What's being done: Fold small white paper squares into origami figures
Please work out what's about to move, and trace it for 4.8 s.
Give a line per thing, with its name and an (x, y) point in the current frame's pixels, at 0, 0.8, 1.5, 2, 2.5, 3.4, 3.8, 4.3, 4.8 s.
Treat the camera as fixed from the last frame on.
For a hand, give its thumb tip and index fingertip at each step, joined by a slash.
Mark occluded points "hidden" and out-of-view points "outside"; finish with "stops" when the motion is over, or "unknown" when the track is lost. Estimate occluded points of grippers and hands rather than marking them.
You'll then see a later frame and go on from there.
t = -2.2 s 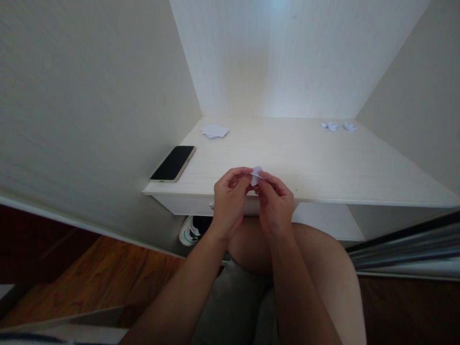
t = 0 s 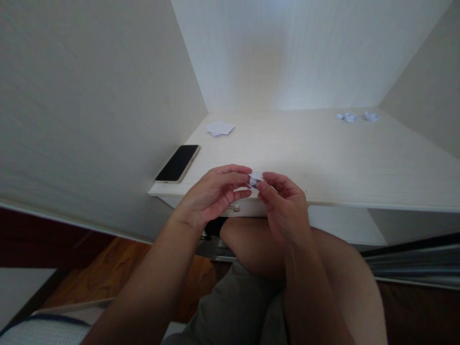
small folded white paper: (255, 180) (247, 187) (262, 179) (267, 177) (265, 178) (267, 185) (260, 182) (247, 191) (238, 194)
left hand: (250, 179)/(250, 173) (248, 185)/(243, 177) (262, 180)/(261, 176) (261, 176)/(268, 165) (260, 175)/(267, 166) (269, 180)/(271, 175) (261, 176)/(262, 173) (253, 177)/(254, 176) (243, 179)/(246, 177)
right hand: (259, 184)/(264, 176) (250, 184)/(249, 179) (271, 175)/(270, 176) (273, 175)/(270, 174) (266, 177)/(266, 176) (272, 179)/(271, 181) (267, 177)/(260, 177) (254, 186)/(249, 182) (244, 184)/(242, 185)

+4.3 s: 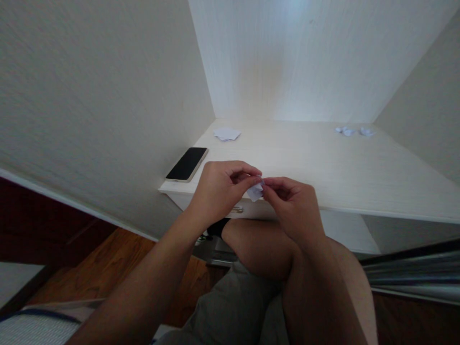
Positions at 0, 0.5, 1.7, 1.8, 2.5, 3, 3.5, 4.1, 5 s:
small folded white paper: (255, 191) (248, 192) (259, 188) (259, 189) (259, 191) (259, 193) (261, 191) (264, 190) (257, 181)
left hand: (262, 178)/(262, 177) (254, 179)/(256, 178) (259, 186)/(258, 178) (259, 187)/(258, 180) (262, 190)/(264, 185) (261, 191)/(264, 184) (262, 189)/(266, 180) (264, 189)/(262, 182) (256, 177)/(250, 172)
right hand: (262, 187)/(257, 183) (254, 184)/(251, 185) (261, 183)/(260, 183) (261, 183)/(260, 183) (261, 188)/(260, 186) (262, 192)/(261, 190) (263, 192)/(265, 188) (262, 191)/(259, 191) (262, 186)/(257, 198)

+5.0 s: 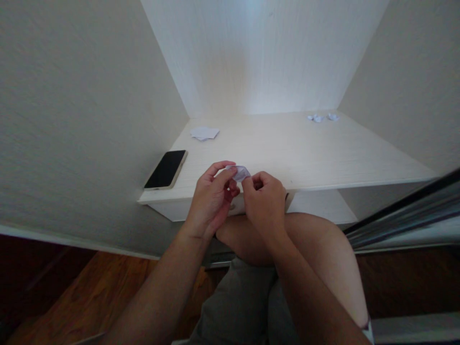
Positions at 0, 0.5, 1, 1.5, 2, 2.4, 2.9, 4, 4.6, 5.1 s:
small folded white paper: (241, 173) (243, 173) (245, 173) (244, 171) (240, 176) (245, 174) (250, 171) (255, 161) (260, 177) (263, 175)
left hand: (240, 170)/(234, 166) (242, 170)/(237, 167) (241, 167)/(241, 166) (244, 164)/(242, 161) (245, 171)/(247, 168) (250, 169)/(254, 168) (254, 166)/(258, 165) (258, 157)/(255, 156) (256, 186)/(265, 170) (260, 186)/(264, 188)
right hand: (247, 178)/(245, 190) (251, 176)/(242, 183) (251, 177)/(242, 189) (249, 174)/(244, 173) (245, 179)/(242, 183) (247, 178)/(245, 183) (253, 173)/(252, 180) (263, 174)/(261, 165) (278, 178)/(271, 184) (288, 180)/(273, 186)

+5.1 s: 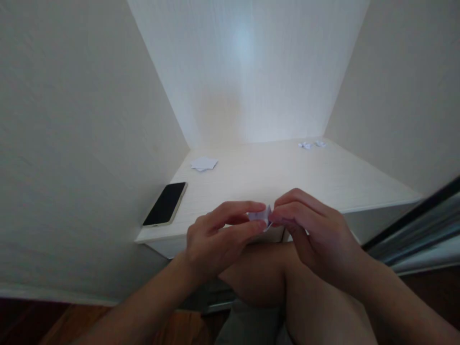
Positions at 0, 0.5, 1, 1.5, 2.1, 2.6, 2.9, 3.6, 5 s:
small folded white paper: (261, 217) (262, 215) (260, 219) (262, 223) (263, 223) (260, 221) (264, 218) (264, 219) (252, 226)
left hand: (259, 228)/(263, 230) (253, 226)/(259, 229) (247, 237)/(255, 236) (250, 243)/(265, 237) (251, 241)/(264, 231) (254, 241)/(267, 242) (251, 230)/(263, 225) (272, 223)/(275, 221) (266, 233)/(267, 234)
right hand: (284, 221)/(271, 229) (284, 222)/(271, 230) (276, 231)/(269, 236) (277, 235)/(275, 246) (273, 234)/(274, 241) (274, 231)/(263, 239) (283, 227)/(271, 229) (281, 231)/(271, 233) (268, 240)/(265, 235)

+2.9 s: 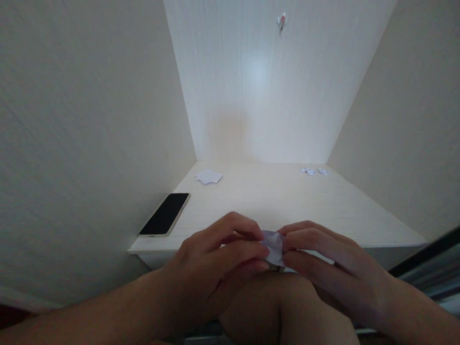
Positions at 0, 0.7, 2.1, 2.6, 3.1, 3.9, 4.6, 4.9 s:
small folded white paper: (272, 247) (271, 248) (259, 254) (259, 248) (260, 236) (268, 224) (270, 221) (262, 237)
left hand: (259, 258)/(272, 255) (280, 253)/(284, 251) (274, 264)/(274, 264) (272, 254)/(271, 253) (275, 239)/(268, 238) (276, 228)/(269, 225) (268, 223)/(270, 229) (267, 226)/(268, 227)
right hand: (291, 259)/(278, 260) (288, 264)/(278, 263) (274, 271)/(271, 265) (268, 260)/(269, 263) (270, 244)/(271, 252) (275, 235)/(266, 244) (276, 229)/(266, 236) (278, 240)/(271, 251)

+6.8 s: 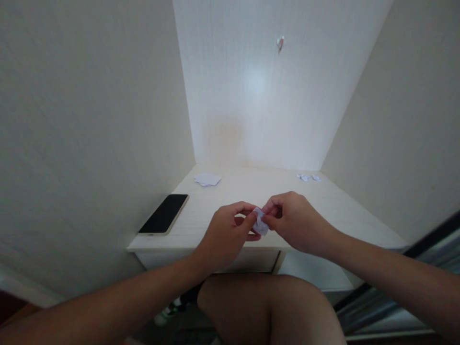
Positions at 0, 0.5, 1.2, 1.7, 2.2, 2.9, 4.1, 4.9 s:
small folded white paper: (260, 220) (265, 218) (265, 224) (262, 225) (260, 227) (257, 227) (273, 239) (268, 250)
left hand: (265, 213)/(264, 216) (268, 212)/(260, 215) (267, 220)/(267, 221) (263, 222)/(260, 223) (261, 224)/(259, 222) (262, 228)/(260, 222) (259, 240)/(260, 246) (246, 252)/(253, 263)
right hand: (265, 218)/(260, 222) (268, 212)/(267, 222) (267, 221)/(269, 228) (266, 219)/(266, 229) (263, 222)/(264, 232) (260, 232)/(260, 229) (286, 244)/(286, 241) (288, 247)/(288, 264)

